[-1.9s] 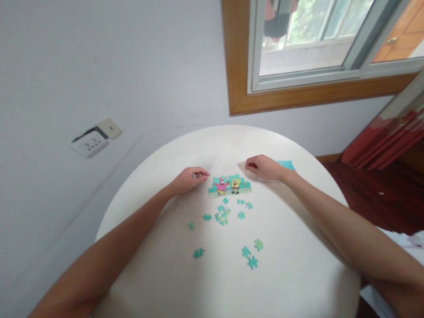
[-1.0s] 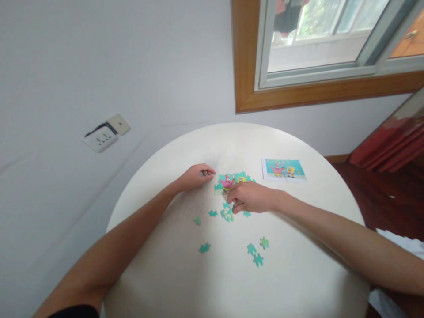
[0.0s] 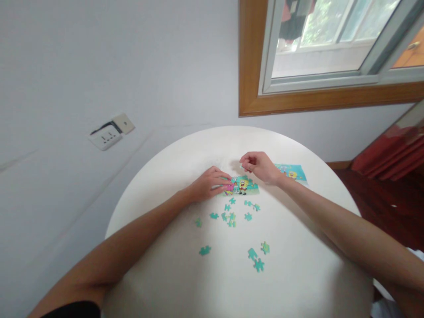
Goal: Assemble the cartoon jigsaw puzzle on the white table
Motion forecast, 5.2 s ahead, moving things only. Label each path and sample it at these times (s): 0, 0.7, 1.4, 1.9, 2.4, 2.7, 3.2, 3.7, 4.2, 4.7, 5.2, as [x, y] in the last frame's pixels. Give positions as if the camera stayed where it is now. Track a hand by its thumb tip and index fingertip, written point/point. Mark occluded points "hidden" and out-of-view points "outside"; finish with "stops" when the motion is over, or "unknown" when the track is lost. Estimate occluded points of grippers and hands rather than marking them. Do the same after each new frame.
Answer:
green and yellow puzzle piece: [242, 166] [234, 175] hidden hidden hidden hidden hidden hidden hidden hidden hidden
teal patterned puzzle piece: [256, 208] [256, 208] [256, 208] [255, 205] [246, 175] [236, 172] stops
left hand: [227, 188]/[234, 186] [227, 191]/[234, 188] [226, 181]/[233, 176] [229, 185]/[236, 179] [229, 186]/[235, 179] [229, 187]/[235, 178] [230, 187]/[237, 179] [230, 187]/[236, 178] [226, 180]/[232, 174] [223, 177]/[227, 173] [221, 178]/[224, 176]
right hand: [241, 166]/[241, 166] [234, 173]/[232, 175] [255, 179]/[252, 181] [259, 208]/[257, 207] [248, 177]/[248, 178] [239, 170]/[237, 172] [238, 172]/[237, 174] [239, 170]/[237, 171] [247, 171]/[238, 174] [254, 166]/[246, 167] [253, 167]/[246, 167]

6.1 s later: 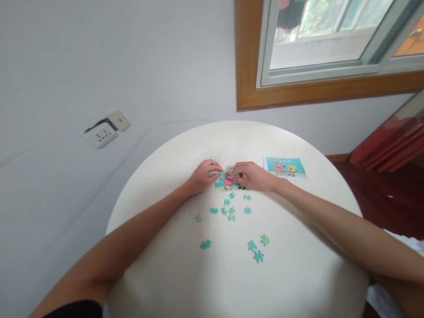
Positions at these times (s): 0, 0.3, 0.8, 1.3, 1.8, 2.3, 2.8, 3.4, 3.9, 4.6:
light green and yellow puzzle piece: [264, 239] [264, 239] [264, 239] [267, 238] [267, 242] [233, 162] [227, 171] [229, 170] [229, 170] hidden
left hand: [221, 174]/[223, 173] [220, 173]/[223, 172] [221, 173]/[225, 173] [221, 173]/[224, 173] [213, 167]/[219, 168] [218, 171]/[224, 172] [216, 174]/[226, 177] [214, 172]/[224, 172] [217, 172]/[223, 173] [228, 209]/[228, 210]
right hand: [235, 179]/[230, 183] [235, 187]/[230, 190] [265, 244]/[264, 235] [271, 239]/[268, 241] [270, 241]/[269, 245] [236, 164]/[233, 163] [229, 167]/[226, 170] [238, 163]/[230, 165] [242, 160]/[234, 161] [243, 160]/[235, 162]

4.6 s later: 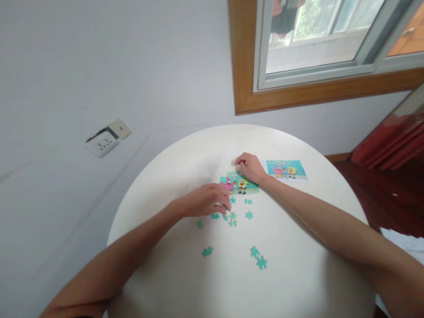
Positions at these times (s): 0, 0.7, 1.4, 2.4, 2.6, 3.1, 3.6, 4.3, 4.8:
green and yellow puzzle piece: [233, 223] [233, 223] [233, 211] [224, 175] [225, 175] [224, 175] [224, 176] [224, 176] hidden
left hand: [229, 214]/[230, 215] [228, 224]/[234, 223] [234, 208]/[230, 206] [223, 173]/[224, 174] [224, 174]/[225, 175] [217, 175]/[224, 175] [212, 175]/[223, 174] [213, 174]/[219, 171] [217, 180]/[221, 179]
right hand: [243, 163]/[235, 166] [242, 164]/[235, 167] [242, 164]/[235, 167] [235, 172]/[228, 175] stops

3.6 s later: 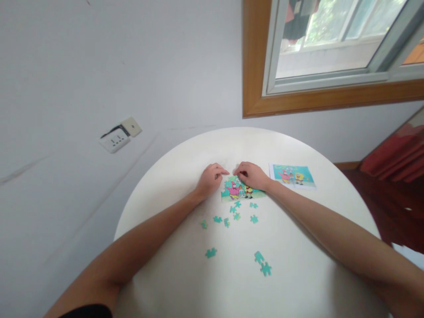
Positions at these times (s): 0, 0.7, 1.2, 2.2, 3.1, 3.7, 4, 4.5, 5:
green and yellow puzzle piece: [237, 216] [237, 216] [237, 216] [237, 216] [236, 186] [226, 178] stops
left hand: [218, 177]/[229, 176] [219, 175]/[225, 173] [223, 182]/[226, 181] [233, 212]/[235, 208] [233, 191]/[236, 189] [226, 176]/[226, 176] stops

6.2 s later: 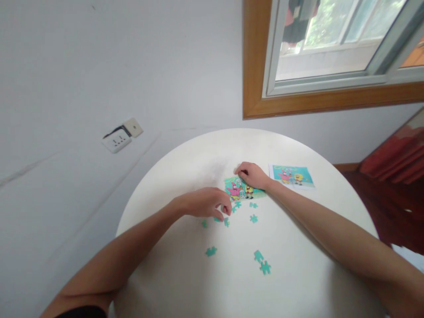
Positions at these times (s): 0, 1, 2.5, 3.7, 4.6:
teal and green puzzle piece: [227, 222] [225, 219] [224, 180] stops
left hand: [225, 219]/[229, 218] [226, 218]/[226, 221] [224, 184]/[225, 180] [226, 181]/[226, 183] [223, 177]/[227, 178]
right hand: [241, 173]/[235, 175] [241, 173]/[235, 175] [241, 173]/[235, 175] [241, 172]/[236, 174] [207, 231]/[206, 227]

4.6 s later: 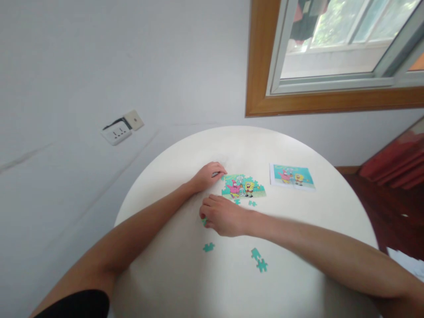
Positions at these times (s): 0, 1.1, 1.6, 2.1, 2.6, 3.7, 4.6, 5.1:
green puzzle piece: [205, 222] [245, 175] [245, 176] [245, 176] hidden hidden hidden hidden
teal puzzle piece: [252, 216] [252, 216] [252, 216] [252, 216] [252, 216] [250, 164] [250, 174] [250, 175]
left hand: [223, 174]/[227, 176] [230, 193]/[237, 185] [231, 193]/[237, 183] unknown
right hand: [205, 227]/[203, 222] [247, 174]/[247, 176] [247, 166]/[248, 170] [248, 162]/[249, 167] [245, 171]/[243, 174] [251, 164]/[249, 166] [248, 171]/[249, 174] [257, 168]/[250, 169]

